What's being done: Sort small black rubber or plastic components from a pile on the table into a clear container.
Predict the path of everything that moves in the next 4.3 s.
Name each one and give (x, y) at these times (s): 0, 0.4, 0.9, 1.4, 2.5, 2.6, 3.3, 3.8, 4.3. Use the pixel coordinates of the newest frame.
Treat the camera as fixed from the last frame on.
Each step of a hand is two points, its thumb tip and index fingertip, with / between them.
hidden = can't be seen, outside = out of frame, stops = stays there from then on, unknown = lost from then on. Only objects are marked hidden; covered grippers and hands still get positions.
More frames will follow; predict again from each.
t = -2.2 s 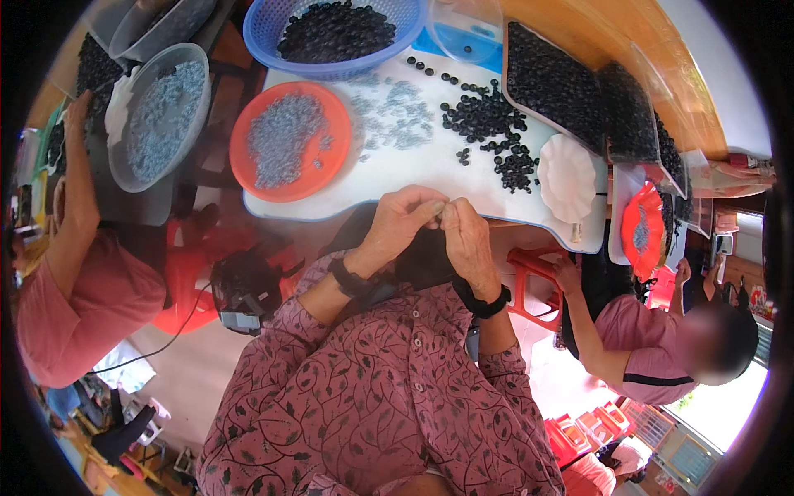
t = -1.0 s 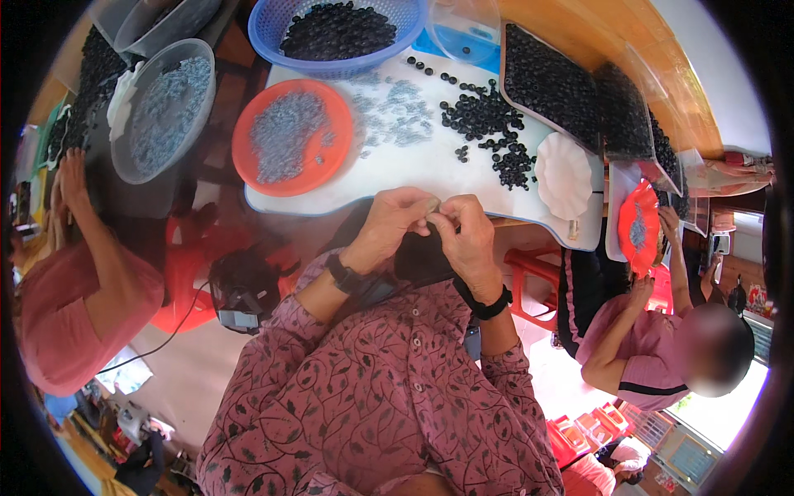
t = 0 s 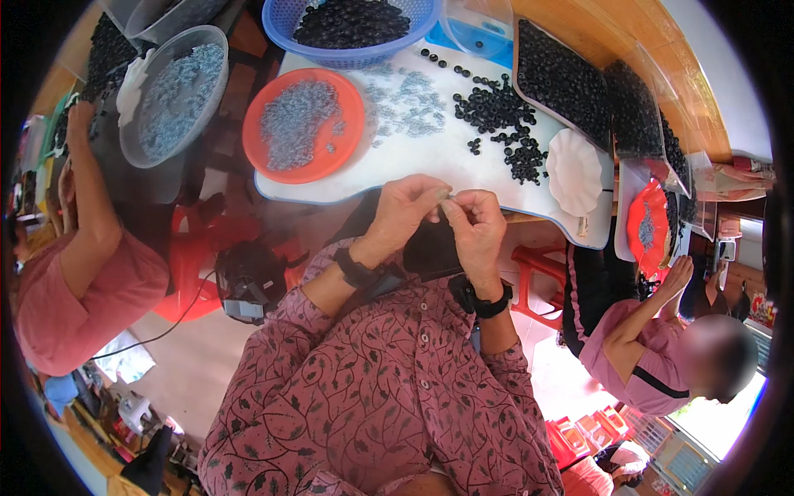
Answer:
small black round component: (447, 196) (454, 198) (458, 198) (458, 200) (448, 190) (447, 190) (446, 204) (437, 185) (434, 179)
left hand: (442, 191)/(448, 189) (446, 192)/(454, 188) (449, 199)/(457, 190) (451, 201)/(458, 192) (439, 185)/(447, 183) (439, 184)/(447, 182) (442, 195)/(447, 198) (430, 178)/(443, 178) (423, 171)/(438, 171)
right hand: (448, 201)/(460, 200) (461, 200)/(461, 197) (465, 197)/(468, 191) (465, 198)/(467, 193) (451, 195)/(458, 193) (450, 195)/(459, 193) (445, 209)/(453, 206) (467, 181)/(469, 172) (473, 182)/(477, 170)

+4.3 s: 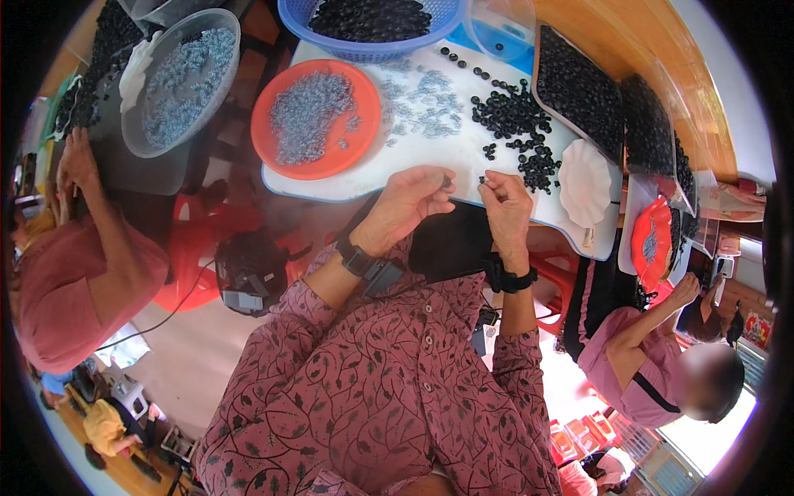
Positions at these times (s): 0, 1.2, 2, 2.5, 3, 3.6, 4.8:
small black round component: (447, 182) (444, 181) (451, 187) (455, 197) (458, 199) (449, 186) (475, 195)
small black round component: (483, 180) hidden hidden (480, 180) (480, 180) (482, 178) (482, 202)
left hand: (436, 173)/(451, 174) (436, 173)/(451, 176) (444, 182)/(451, 179) (449, 191)/(459, 189) (450, 191)/(464, 191) (437, 177)/(453, 178) (465, 186)/(479, 187)
right hand: (484, 187)/(489, 175) (471, 149)/(471, 142) (463, 190)/(466, 174) (464, 202)/(470, 189) (471, 206)/(477, 199) (485, 182)/(488, 174) (489, 201)/(489, 195)

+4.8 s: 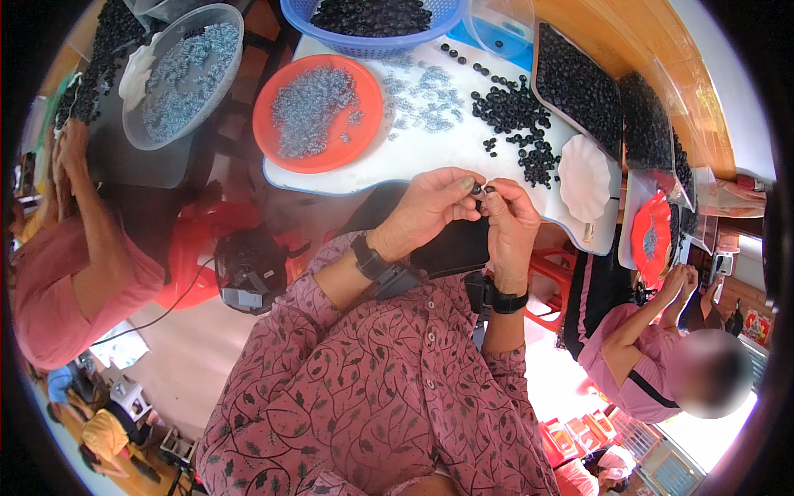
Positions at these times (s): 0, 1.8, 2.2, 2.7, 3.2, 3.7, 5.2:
small black round component: (476, 188) (457, 184) (475, 179) (480, 202) (470, 179) (426, 77) hidden
left hand: (466, 179)/(481, 180) (453, 174)/(463, 172) (468, 169)/(473, 168) (474, 191)/(479, 188) (462, 168)/(477, 164) (412, 72)/(426, 75) (464, 173)/(472, 168)
right hand: (491, 194)/(491, 188) (486, 203)/(484, 192) (488, 191)/(488, 177) (485, 199)/(488, 197) (484, 193)/(484, 188) (473, 195)/(471, 190) (502, 176)/(497, 170)

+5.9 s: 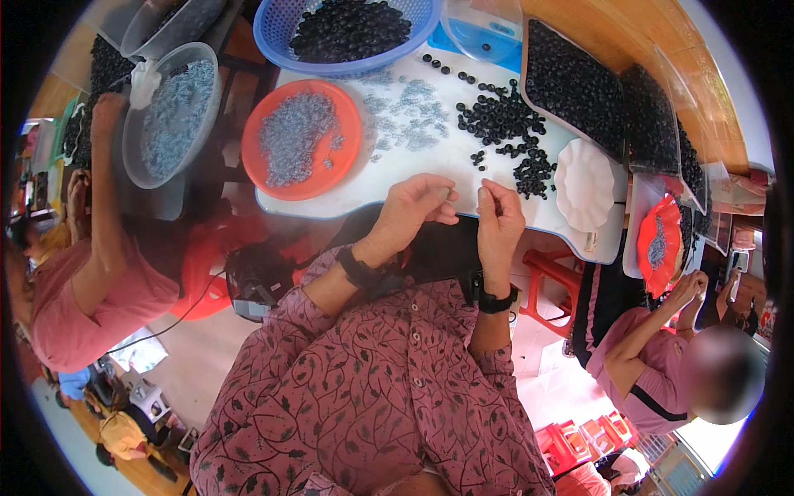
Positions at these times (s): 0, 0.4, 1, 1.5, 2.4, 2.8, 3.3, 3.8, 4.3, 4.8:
small black round component: (484, 184) (481, 169) (478, 157) hidden hidden hidden hidden hidden hidden hidden
left hand: (443, 190)/(454, 182) (425, 182)/(439, 178) (420, 174)/(434, 172) (421, 173)/(435, 173) (422, 176)/(437, 168) (419, 175)/(434, 165) (426, 181)/(441, 174) (428, 188)/(442, 184) (426, 182)/(440, 178) (425, 181)/(440, 175)
right hand: (484, 191)/(484, 185) (481, 181)/(483, 173) (476, 162)/(483, 151) (472, 159)/(488, 145) (476, 149)/(479, 148) (459, 179)/(462, 177) (446, 189)/(449, 188) (445, 195)/(452, 195) (489, 178)/(494, 169) (483, 181)/(483, 172)

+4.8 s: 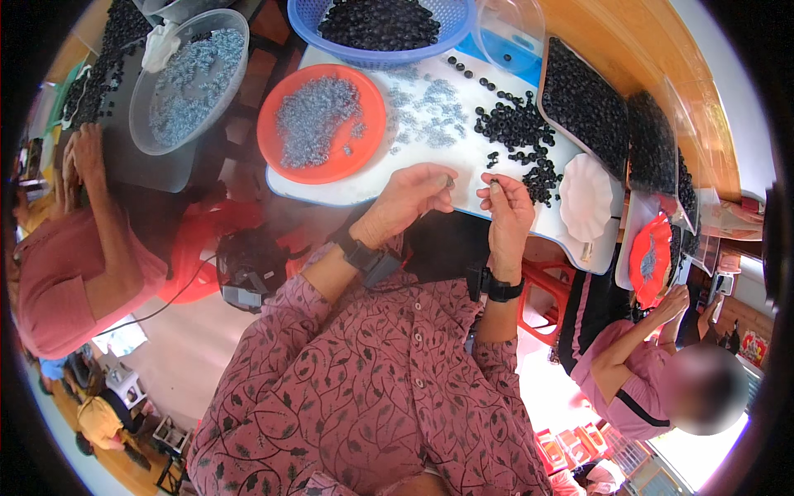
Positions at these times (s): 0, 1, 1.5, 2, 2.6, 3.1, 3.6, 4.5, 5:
small black round component: (450, 181) (462, 195) (467, 198) (468, 202) (469, 203) (462, 201) (464, 207) (451, 188) (459, 198)
small black round component: (494, 182) (470, 198) (473, 200) (472, 203) (473, 204) hidden hidden hidden hidden
left hand: (441, 178)/(455, 174) (451, 188)/(465, 185) (456, 193)/(468, 188) (458, 197)/(470, 191) (457, 196)/(472, 193) (454, 197)/(467, 192) (457, 203)/(465, 194) (447, 182)/(457, 181) (453, 193)/(459, 193)
right hand: (495, 184)/(495, 176) (473, 201)/(484, 185) (477, 205)/(486, 188) (475, 207)/(481, 196) (478, 209)/(482, 201) (470, 208)/(476, 202) (466, 213)/(469, 204) (473, 205)/(480, 189) (464, 205)/(466, 194)

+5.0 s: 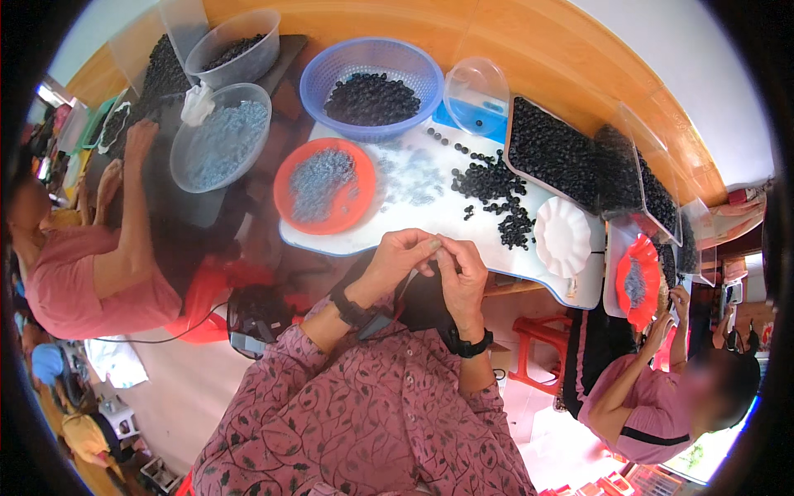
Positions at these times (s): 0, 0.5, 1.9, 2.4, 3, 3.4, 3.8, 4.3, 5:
clear round plastic container: (476, 97) (476, 97) (476, 97) (476, 97) (476, 95) (498, 87) (537, 134) (529, 133) (529, 133)
small black round component: (438, 244) (439, 248) (402, 175) hidden hidden hidden hidden hidden hidden
left hand: (432, 240)/(439, 242) (434, 244)/(440, 244) (398, 171)/(404, 171) (385, 103)/(389, 105) (472, 112)/(452, 110) (489, 112)/(480, 109) (525, 133)/(518, 134) (469, 92)/(452, 81) (468, 87)/(445, 78)

